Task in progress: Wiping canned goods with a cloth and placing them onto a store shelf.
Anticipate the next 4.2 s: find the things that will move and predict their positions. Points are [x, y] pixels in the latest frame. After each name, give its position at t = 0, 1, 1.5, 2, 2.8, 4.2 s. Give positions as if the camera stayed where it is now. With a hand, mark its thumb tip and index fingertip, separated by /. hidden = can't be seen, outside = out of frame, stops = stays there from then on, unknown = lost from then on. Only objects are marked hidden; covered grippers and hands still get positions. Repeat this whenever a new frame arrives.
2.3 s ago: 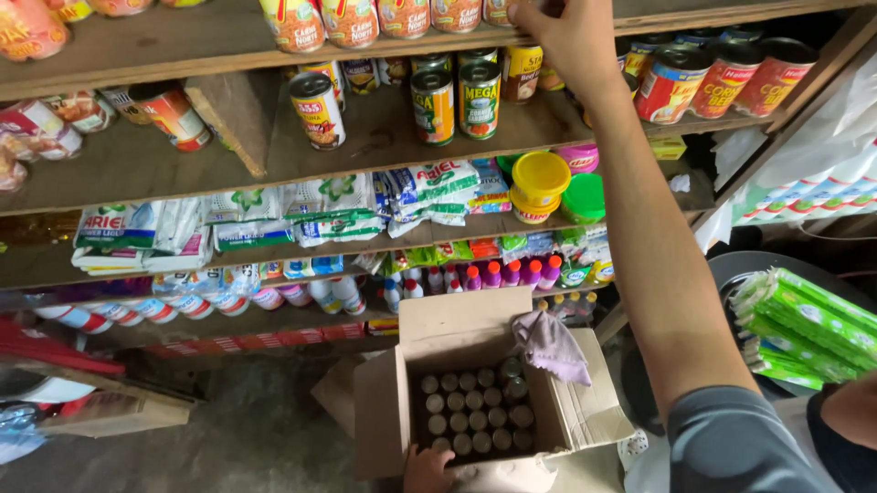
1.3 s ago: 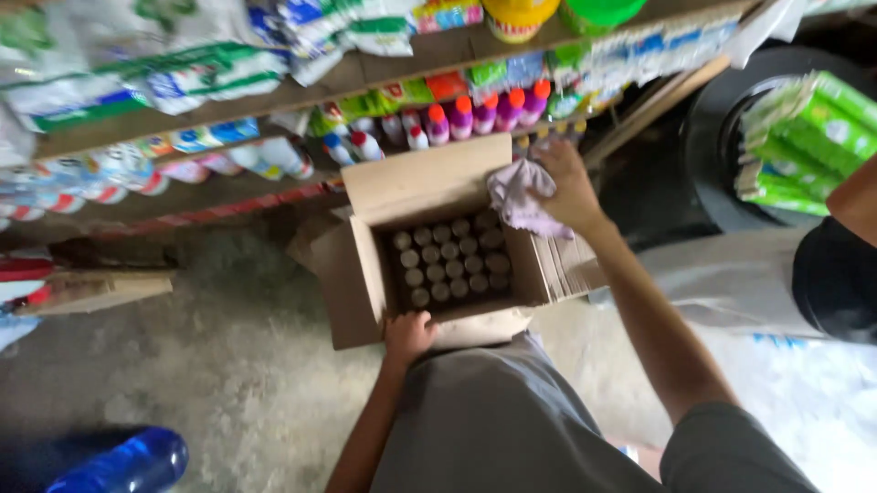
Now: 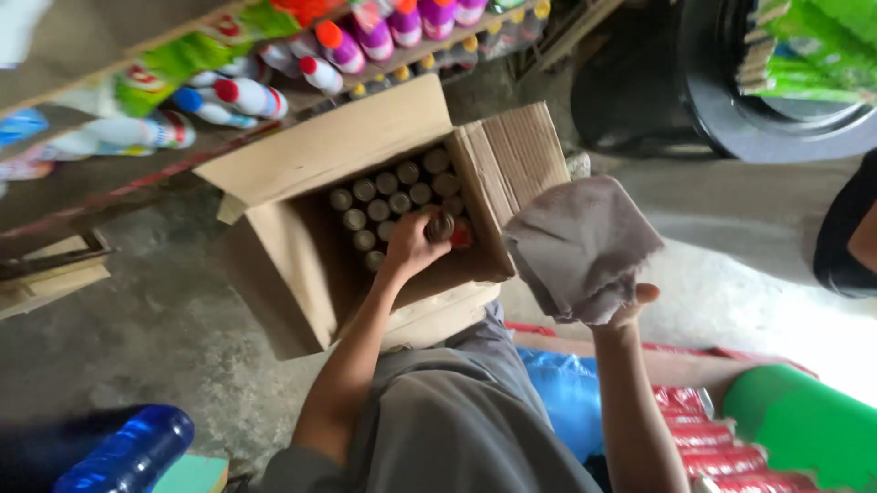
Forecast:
light purple cloth: [582, 249] [423, 230] [425, 234] [441, 218] [378, 253] [443, 199]
red and yellow Lucky 7 can: [447, 230] [382, 324] [387, 323] [386, 311] [329, 256] [288, 222]
left hand: [453, 245]/[439, 213] [373, 266]/[396, 263] [352, 264]/[399, 247] [340, 269]/[396, 238] [381, 263]/[339, 221] [327, 236]/[295, 201]
right hand: [628, 280]/[601, 219] [400, 269]/[412, 208] [406, 289]/[406, 226] [417, 250]/[410, 235] [365, 276]/[360, 229] [453, 180]/[455, 178]

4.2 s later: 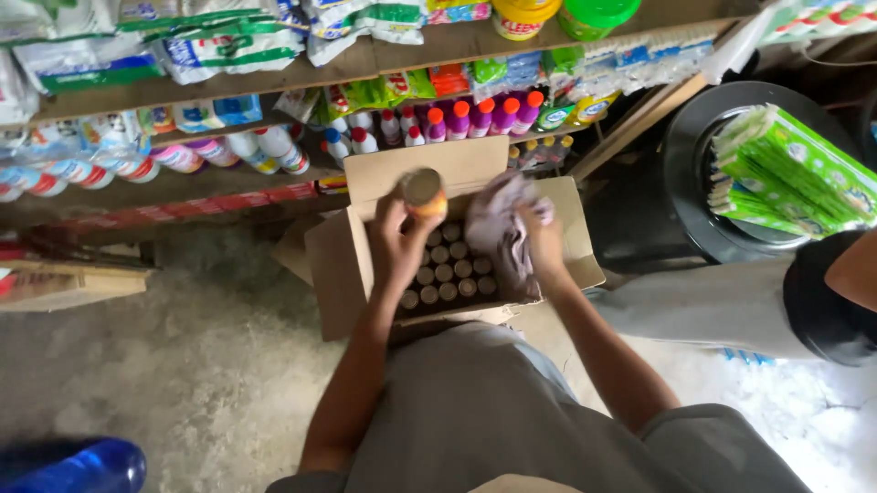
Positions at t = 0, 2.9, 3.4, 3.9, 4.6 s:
light purple cloth: [506, 226] [525, 188] [525, 188] [525, 188] [537, 176]
red and yellow Lucky 7 can: [423, 197] outside outside hidden hidden
right hand: [519, 208]/[519, 209] outside outside outside [535, 223]/[549, 177]

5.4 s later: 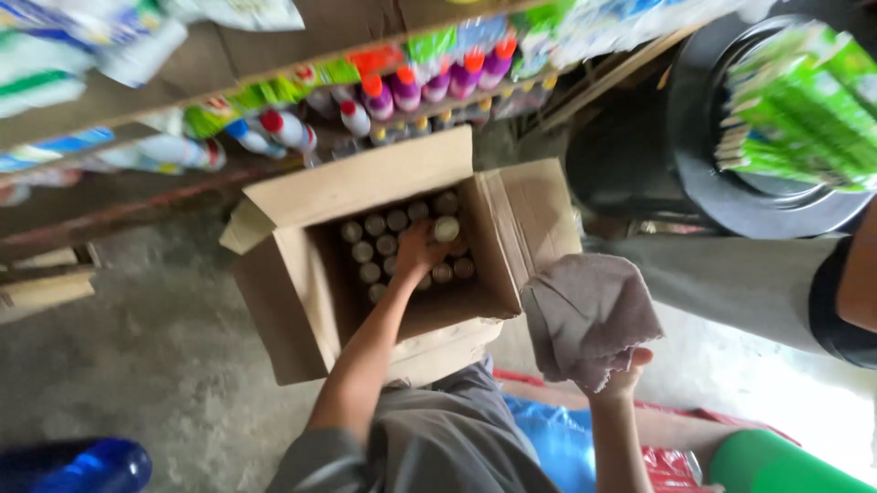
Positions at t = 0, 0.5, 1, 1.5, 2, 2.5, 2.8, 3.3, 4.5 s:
light purple cloth: [592, 315] [470, 295] [447, 323] [451, 311] [446, 332] [452, 367] [459, 317] [462, 262] [467, 312]
red and yellow Lucky 7 can: [447, 233] [451, 324] [437, 315] [426, 292] [426, 296] [431, 285] [422, 301] [451, 308] [464, 319]
left hand: [452, 238]/[436, 227] [443, 304]/[457, 273] [448, 293]/[429, 254] [394, 272]/[427, 241] [396, 270]/[426, 258] [430, 306]/[411, 271] [422, 296]/[404, 258] [429, 293]/[446, 259] [468, 305]/[461, 276]
right hand: [601, 315]/[604, 344] [459, 308]/[481, 260] [431, 324]/[454, 265] [457, 310]/[454, 257] [458, 342]/[447, 279] [431, 359]/[447, 326] [437, 305]/[452, 258] [469, 257]/[461, 235] [460, 298]/[462, 285]

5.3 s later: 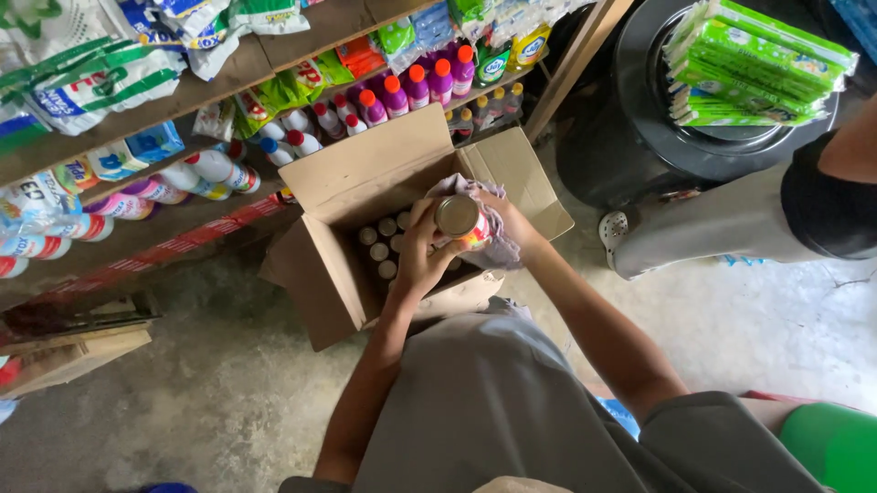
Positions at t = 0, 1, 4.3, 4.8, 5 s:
light purple cloth: [486, 222] [465, 137] [494, 181] stops
red and yellow Lucky 7 can: [462, 222] [406, 218] hidden hidden hidden
left hand: [477, 247]/[456, 202] [387, 215]/[396, 202] [401, 323]/[396, 324] [412, 279]/[406, 292] [416, 260]/[411, 266]
right hand: [474, 196]/[464, 197] [451, 167]/[461, 132] outside [513, 208]/[512, 208] [509, 240]/[505, 243]

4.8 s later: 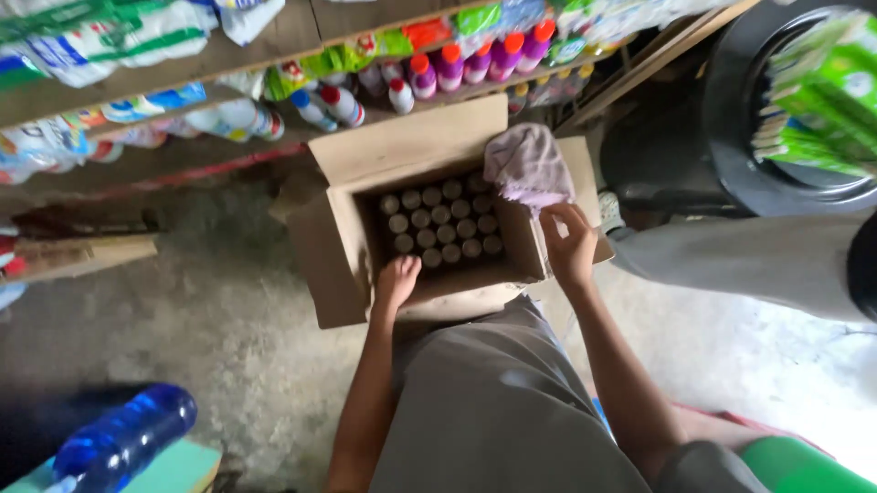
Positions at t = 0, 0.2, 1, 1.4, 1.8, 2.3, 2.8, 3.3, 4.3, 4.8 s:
light purple cloth: [529, 166] [529, 166] [529, 166] [529, 166] [529, 166] [515, 140] [510, 200] [490, 215] [466, 219] [470, 219]
red and yellow Lucky 7 can: hidden hidden hidden hidden hidden [456, 218] [444, 200] [456, 208] [439, 209] [438, 217]
left hand: [422, 255]/[414, 266] [429, 234]/[423, 238] [479, 189]/[462, 192] [487, 191]/[481, 196] [492, 194]/[496, 200] [456, 230]/[443, 215] [440, 206]/[447, 185] [453, 236]/[464, 197] [432, 202]/[460, 191] [422, 205]/[464, 180]
right hand: [544, 214]/[543, 214] [532, 246]/[527, 248] [559, 324]/[555, 318] [530, 317]/[528, 303] [526, 303]/[524, 295] [488, 172]/[533, 121] [511, 251]/[529, 187] [480, 268]/[486, 219] [458, 287]/[442, 251] [458, 278]/[454, 240]

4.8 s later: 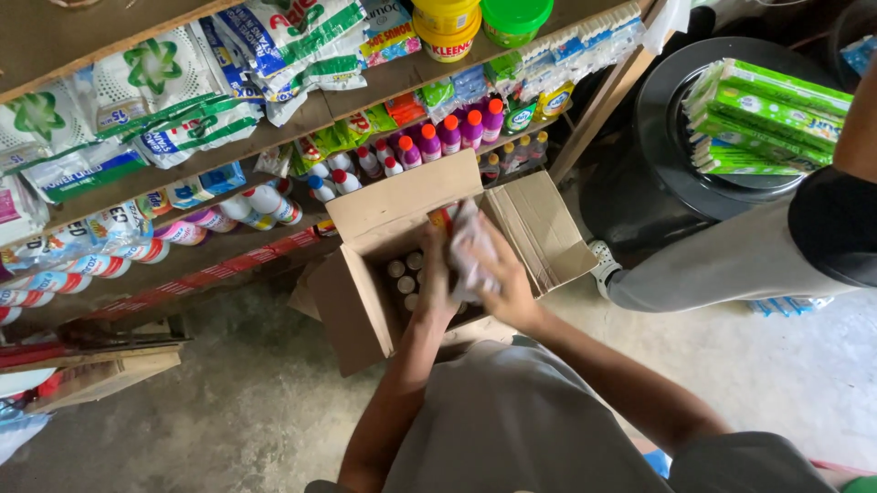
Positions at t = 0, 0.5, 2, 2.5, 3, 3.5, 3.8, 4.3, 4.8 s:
light purple cloth: [471, 252] [462, 235] [463, 239] [464, 237] [465, 252] [476, 256] [478, 289] [494, 209] [517, 205]
red and yellow Lucky 7 can: [444, 230] [439, 233] [438, 237] [445, 245] [443, 264] [460, 246] [451, 249] [436, 237] [452, 239]
left hand: [429, 215]/[461, 203] [420, 223]/[458, 215] [407, 230]/[438, 223] [461, 253]/[457, 227] [457, 265]/[457, 253] [478, 263]/[446, 230] [462, 267]/[443, 244] [429, 243]/[422, 223] [422, 239]/[433, 224]
right hand: [468, 278]/[459, 242] [460, 253]/[449, 217] [459, 257]/[456, 239] [463, 254]/[454, 219] [457, 266]/[455, 247] [478, 224]/[467, 235] [471, 255]/[463, 262] [469, 243]/[468, 212] [456, 236]/[454, 210]

